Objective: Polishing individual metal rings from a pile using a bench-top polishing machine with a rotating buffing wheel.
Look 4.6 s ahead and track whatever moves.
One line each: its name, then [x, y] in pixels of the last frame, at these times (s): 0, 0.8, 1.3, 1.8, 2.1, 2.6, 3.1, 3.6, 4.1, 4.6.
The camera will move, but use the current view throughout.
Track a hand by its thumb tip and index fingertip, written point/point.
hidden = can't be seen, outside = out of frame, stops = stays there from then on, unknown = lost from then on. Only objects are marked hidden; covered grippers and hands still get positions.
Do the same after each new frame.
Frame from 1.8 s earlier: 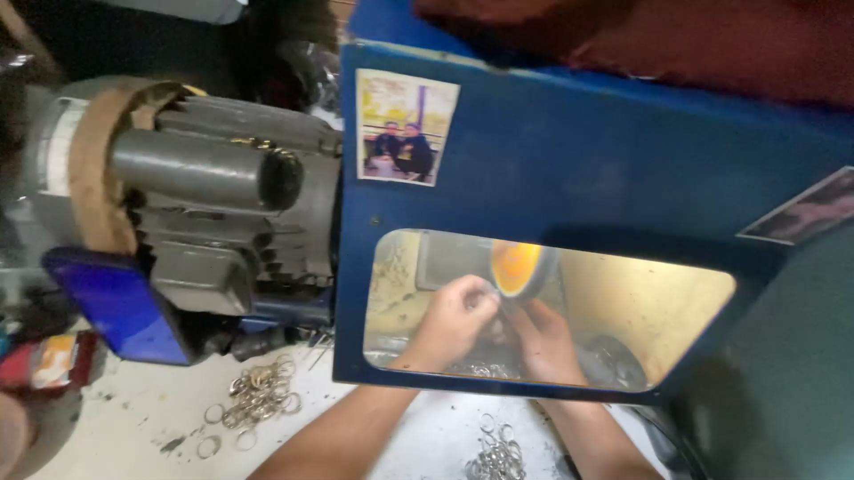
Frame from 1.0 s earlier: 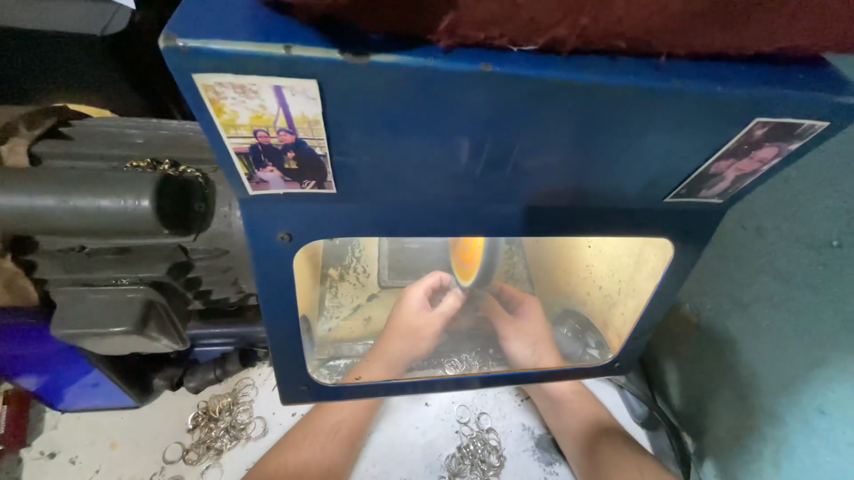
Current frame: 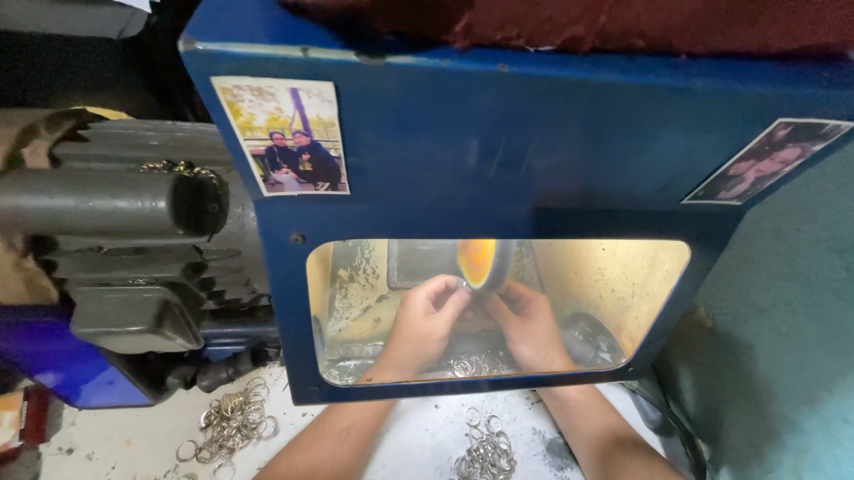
left hand: [468, 290]/[473, 293] [474, 301]/[471, 298] [465, 293]/[466, 290] [472, 309]/[469, 302] [466, 291]/[472, 288] [470, 309]/[468, 299] [475, 304]/[479, 303] [464, 293]/[471, 285] [469, 306]/[471, 299] [474, 295]/[477, 295]
right hand: [475, 292]/[471, 283] [474, 305]/[469, 299] [471, 296]/[464, 289] [483, 309]/[483, 278] [479, 293]/[494, 277] [483, 311]/[506, 289] [483, 306]/[488, 277] [473, 297]/[497, 284] [482, 315]/[508, 290] [482, 297]/[500, 288]

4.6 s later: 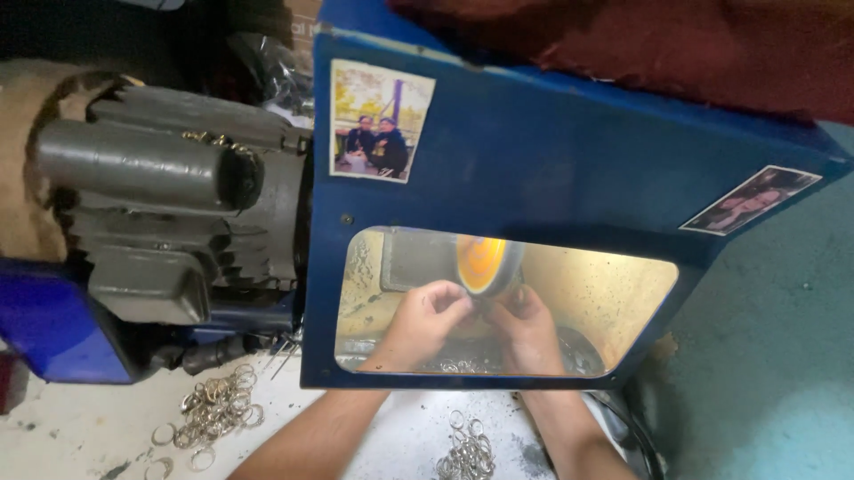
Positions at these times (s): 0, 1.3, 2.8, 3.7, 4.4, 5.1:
silver metal ring: [472, 297] [471, 297] [454, 290] [428, 267] [435, 274] [442, 278]
left hand: [476, 300]/[477, 301] [466, 299]/[469, 306] [453, 297]/[454, 302] [427, 268]/[431, 284] [435, 277]/[436, 284] [441, 283]/[442, 289]
right hand: [479, 305]/[497, 298] [469, 301]/[463, 300] [472, 316]/[472, 295] [467, 327]/[473, 293] [461, 304]/[459, 287] [450, 329]/[456, 305]

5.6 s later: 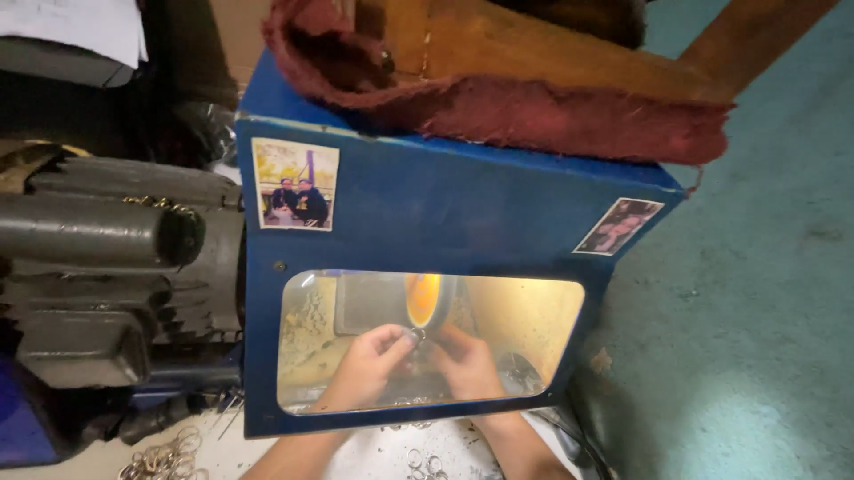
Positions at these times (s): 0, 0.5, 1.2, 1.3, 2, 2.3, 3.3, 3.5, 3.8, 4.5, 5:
silver metal ring: [418, 335] [415, 331] [422, 346] [421, 340] [420, 353] [419, 353] [416, 333] [419, 340] [418, 331] [420, 340] [418, 333]
left hand: [413, 338]/[418, 346] [414, 335]/[422, 344] [423, 350]/[419, 361] [420, 348]/[417, 358] [419, 356]/[417, 366] [420, 353]/[414, 369] [420, 339]/[423, 343] stops
right hand: [419, 345]/[415, 329] [422, 339]/[420, 323] [422, 348]/[418, 347] [423, 344]/[417, 342] [421, 365]/[431, 343] [426, 354]/[424, 347] [418, 336]/[416, 343] [426, 344]/[420, 334] [418, 339]/[416, 344] [419, 353]/[416, 345] [419, 342]/[416, 343]

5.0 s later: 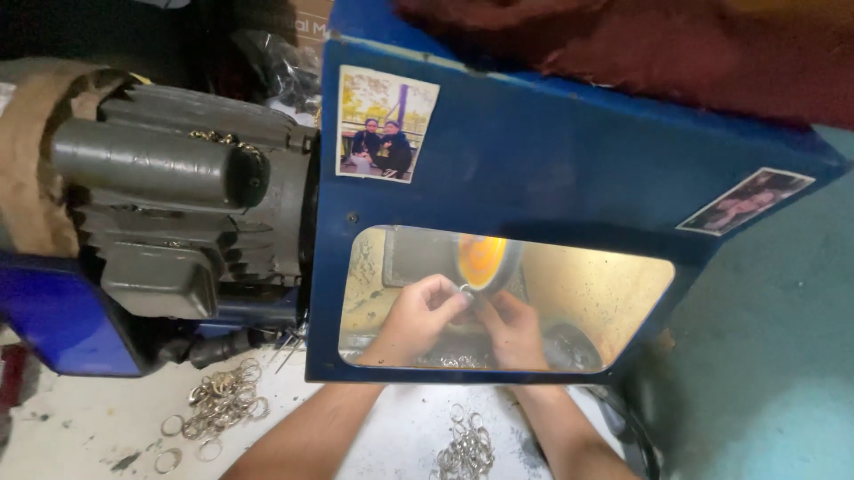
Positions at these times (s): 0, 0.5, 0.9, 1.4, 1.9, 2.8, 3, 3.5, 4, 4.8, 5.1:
right hand: [466, 298]/[462, 298] [470, 312]/[462, 299] [476, 291]/[468, 288] [479, 313]/[485, 288] [478, 300]/[506, 294] [473, 291]/[465, 291] [473, 295]/[465, 292] [478, 302]/[472, 294] [469, 292]/[464, 288] [473, 313]/[485, 285] [476, 304]/[495, 286]

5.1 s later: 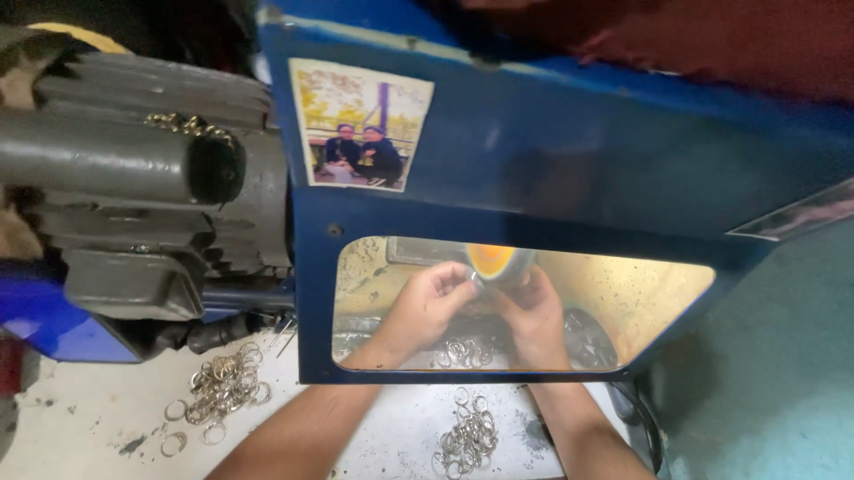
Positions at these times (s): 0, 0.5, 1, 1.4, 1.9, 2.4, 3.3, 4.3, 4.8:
silver metal ring: [476, 279] [477, 280] [480, 296] [478, 289] [474, 277] [474, 274] [477, 286] [479, 302] [481, 301]
left hand: [483, 283]/[488, 278] [482, 282]/[486, 285] [485, 308]/[479, 301] [477, 290]/[479, 294] [472, 275]/[473, 284] [473, 275]/[471, 287] [485, 297]/[476, 301] [480, 297]/[478, 296] [479, 297]/[480, 288]
right hand: [487, 293]/[508, 275] [488, 291]/[516, 284] [488, 317]/[514, 285] [490, 303]/[511, 268] [485, 288]/[507, 277] [485, 285]/[507, 274] [479, 294]/[471, 296] [479, 308]/[482, 299] [477, 309]/[481, 300]

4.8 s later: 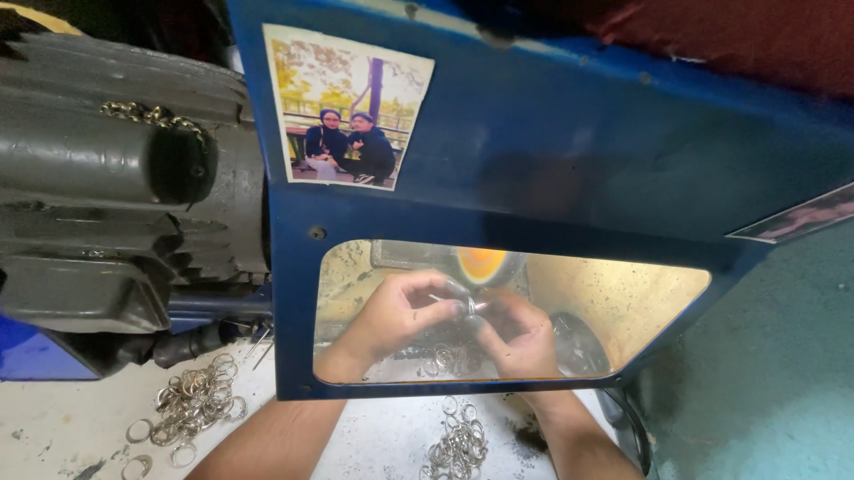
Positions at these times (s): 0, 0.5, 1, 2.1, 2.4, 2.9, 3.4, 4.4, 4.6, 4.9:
silver metal ring: [471, 307] [477, 300] [473, 292] [489, 303] [485, 313] [479, 313] [477, 297] [477, 292] [478, 310] [481, 315]
left hand: [469, 303]/[470, 293] [470, 308]/[470, 295] [471, 295]/[469, 295] [481, 311]/[482, 306] [477, 316]/[476, 308] [474, 317]/[474, 305] [471, 296]/[477, 302] [478, 296]/[489, 298] [472, 308]/[478, 307] [468, 313]/[473, 306]
right hand: [466, 315]/[470, 305] [478, 312]/[482, 302] [472, 298]/[478, 285] [487, 310]/[490, 304] [485, 313]/[487, 319] [481, 317]/[482, 318] [480, 305]/[482, 301] [474, 300]/[478, 299] [478, 322]/[485, 314] [483, 320]/[487, 313]

